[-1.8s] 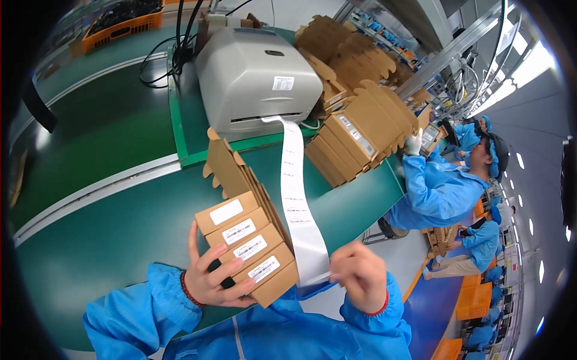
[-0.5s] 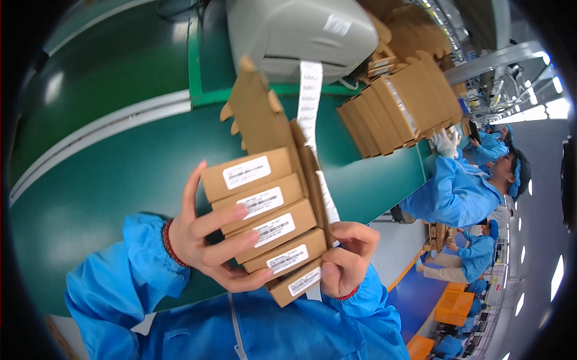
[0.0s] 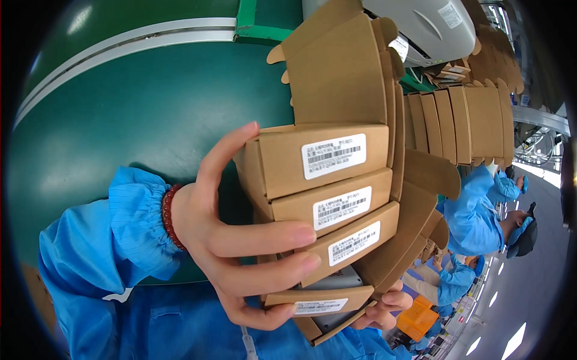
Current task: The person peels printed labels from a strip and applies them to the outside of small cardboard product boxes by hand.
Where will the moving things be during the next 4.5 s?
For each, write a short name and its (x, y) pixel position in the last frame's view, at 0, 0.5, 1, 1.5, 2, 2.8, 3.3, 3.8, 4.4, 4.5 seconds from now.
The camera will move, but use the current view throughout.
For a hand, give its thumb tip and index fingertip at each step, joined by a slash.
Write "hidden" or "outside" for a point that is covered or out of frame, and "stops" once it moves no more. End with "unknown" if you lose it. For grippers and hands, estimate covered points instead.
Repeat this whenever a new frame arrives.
stack of small cardboard boxes: (325, 216) (407, 204) (285, 183) (150, 41) outside hidden hidden hidden hidden hidden
stack of small cardboard boxes: (440, 126) (440, 126) (440, 126) (440, 126) (440, 126) (440, 126) (429, 122) (333, 216) (259, 244) (284, 260)
white barcode label: (334, 296) (336, 296) (282, 245) (189, 178) hidden hidden hidden hidden hidden hidden
left hand: (279, 304)/(299, 301) (285, 283)/(308, 296) (257, 239)/(274, 258) (130, 144)/(57, 144) unknown
right hand: (370, 318)/(364, 315) (357, 279)/(433, 225) (293, 79)/(293, 64) outside (167, 1)/outside (453, 158)/(467, 163) (452, 150)/(447, 141) (414, 230)/(408, 202) (336, 307)/(335, 283) (380, 313)/(397, 284)

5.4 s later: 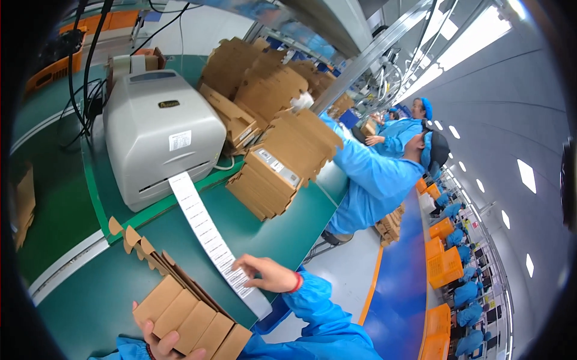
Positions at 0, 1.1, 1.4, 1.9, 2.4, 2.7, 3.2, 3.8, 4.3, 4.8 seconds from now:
stack of small cardboard boxes: (189, 319) (195, 313) (192, 319) (192, 316) (180, 328) (175, 325) (176, 321) (192, 317) stops
white strip of printed labels: (215, 245) (225, 232) (218, 244) (224, 233) (168, 214) (168, 214) (168, 214) (207, 242) (209, 241) (212, 234)
white barcode label: hidden hidden (262, 299) (268, 287) (170, 304) (172, 300) (167, 298) (167, 292) (154, 289) (150, 291)
left hand: outside/(201, 350) (219, 358)/(209, 342) outside/(208, 346) (220, 359)/(214, 344) outside/(223, 346) outside/(226, 346) (230, 358)/(225, 345) (221, 359)/(216, 345) (217, 357)/(203, 341) (216, 358)/(201, 342)
right hand: (246, 287)/(235, 269) (274, 283)/(276, 279) (275, 293)/(274, 289) (285, 282)/(281, 282) (183, 300)/(181, 294) (180, 294)/(181, 289) (171, 296)/(172, 274) (242, 281)/(225, 235) (228, 267)/(203, 239) (253, 276)/(251, 272)

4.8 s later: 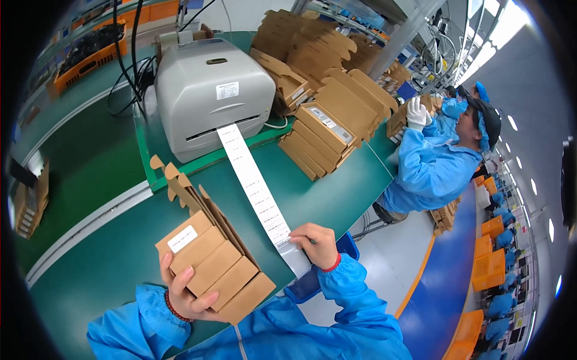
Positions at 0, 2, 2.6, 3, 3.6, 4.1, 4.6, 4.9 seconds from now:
stack of small cardboard boxes: (215, 265) (227, 264) (226, 265) (232, 263) (231, 265) (225, 270) stops
white strip of printed labels: (257, 193) (261, 188) (269, 186) (270, 183) (228, 201) (228, 201) (228, 201) (249, 188)
white barcode label: (182, 238) (204, 237) (199, 236) (208, 236) (213, 238) (216, 246) (210, 245) (206, 244)
white barcode label: (283, 240) (218, 253) (213, 252) (223, 252) (226, 254) (229, 263) (224, 261) (220, 261)
white barcode label: hidden hidden (303, 240) (302, 236) (288, 244) (222, 282) (239, 275) (237, 276)
left hand: (234, 318)/(220, 295) (242, 320)/(237, 296) (242, 318)/(232, 296) (245, 320)/(239, 297) (245, 318)/(242, 296) (241, 316)/(239, 304) stops
right hand: (293, 240)/(292, 235) (272, 233)/(262, 197) (307, 241)/(308, 237) (311, 238)/(308, 237) (297, 235)/(295, 240) (228, 274)/(228, 267) (254, 219)/(286, 209) (262, 216)/(255, 179)

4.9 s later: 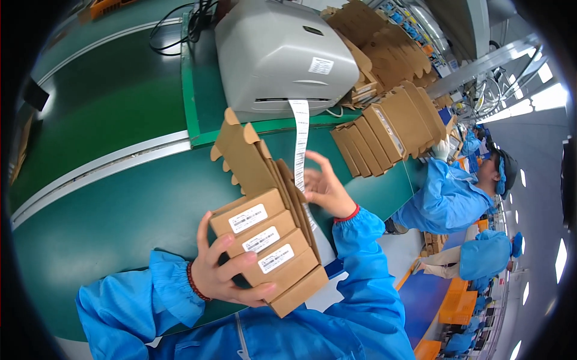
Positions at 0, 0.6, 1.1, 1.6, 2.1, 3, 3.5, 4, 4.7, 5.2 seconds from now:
white strip of printed labels: (300, 166) (315, 182) (328, 185) (300, 178) (300, 178) (320, 182) (308, 187) stops
white barcode label: (248, 218) (239, 213) (241, 206) (248, 208) (236, 205) (230, 211) (244, 209) (244, 206) (247, 206) (250, 211)
white barcode label: (261, 239) (253, 235) (253, 229) (261, 229) (249, 226) (242, 233) (256, 231) (257, 229) (260, 233) (264, 240)
white barcode label: (276, 258) (268, 254) (269, 247) (275, 248) (264, 246) (256, 253) (271, 251) (272, 248) (275, 255) (280, 261)
white barcode label: hidden (328, 246) (350, 252) (288, 282) (277, 265) (271, 272) (283, 271) (284, 268) (286, 277) (290, 282)
white barcode label: hidden hidden hidden hidden hidden (334, 251) (371, 290) (296, 293) (310, 319) (302, 307)
left hand: (270, 302)/(276, 289) (267, 306)/(272, 287) (262, 303)/(270, 281) (267, 302)/(271, 282) (262, 299)/(266, 284) (259, 302)/(263, 287) (267, 301)/(274, 287) (268, 299)/(275, 285) (261, 283)/(272, 293) (268, 287)/(275, 296)
right hand: (303, 198)/(305, 158) (337, 247)/(337, 233) (364, 254)/(364, 254) (300, 274)/(306, 270) (319, 244)/(331, 224) (342, 253)/(345, 249) (374, 290)/(379, 290) (303, 291)/(311, 286) (323, 305)/(329, 298) (325, 306)/(325, 301)

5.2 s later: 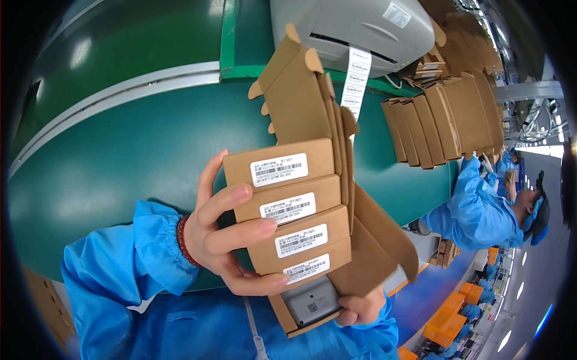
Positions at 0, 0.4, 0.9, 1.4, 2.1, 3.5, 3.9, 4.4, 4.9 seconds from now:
stack of small cardboard boxes: (293, 220) (307, 274) (78, 204) (99, 31) (127, 5) (87, 20) stops
stack of small cardboard boxes: (422, 129) (422, 129) (422, 129) (422, 129) (422, 129) (422, 129) (418, 146) (300, 258) (295, 250)
white barcode label: (279, 169) (271, 190) (178, 97) (154, 36) hidden hidden hidden hidden hidden
white barcode label: (288, 209) (278, 218) (176, 133) (140, 45) hidden hidden hidden hidden hidden
white barcode label: (301, 240) (289, 243) (182, 162) (129, 55) hidden hidden hidden hidden hidden
white barcode label: (307, 268) (297, 267) (182, 192) (116, 60) hidden hidden hidden hidden hidden
white barcode label: (312, 301) (307, 288) (185, 219) (106, 72) hidden hidden hidden hidden hidden
left hand: (278, 270)/(285, 288) (269, 298)/(282, 288) (152, 212)/(97, 194) (93, 77)/(82, 56) (102, 52)/(104, 19) (252, 235)/(268, 230) (270, 298)/(284, 297) (261, 280)/(281, 312) (261, 275)/(273, 310)
right hand: (338, 305)/(339, 299) (339, 207)/(363, 152) (220, 47)/outside (173, 45)/(176, 38) (442, 167)/(449, 169) (447, 155)/(446, 152) (451, 176)/(445, 165) (358, 293)/(367, 274) (356, 291)/(369, 279)

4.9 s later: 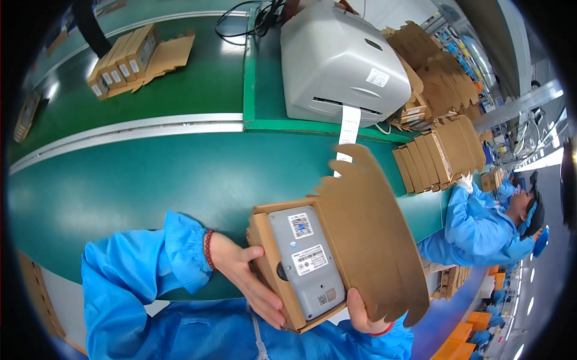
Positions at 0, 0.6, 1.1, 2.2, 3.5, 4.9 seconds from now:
stack of small cardboard boxes: (299, 264) (299, 247) (293, 243) (295, 250) (304, 251) (284, 244)
white strip of printed labels: (348, 135) (348, 135) (350, 177) (335, 135) (345, 183) (378, 181)
white barcode label: hidden hidden (345, 238) (299, 211) (287, 215) (264, 205)
left hand: (269, 290)/(280, 317) (290, 299)/(302, 285) (282, 273)/(293, 281) (288, 303)/(307, 287) (286, 301)/(303, 288) (269, 298)/(284, 280)
right hand: (348, 291)/(358, 278) (351, 172)/(365, 139) (348, 243)/(354, 232) (314, 206)/(317, 206) (345, 195)/(356, 167) (384, 235)/(391, 234)

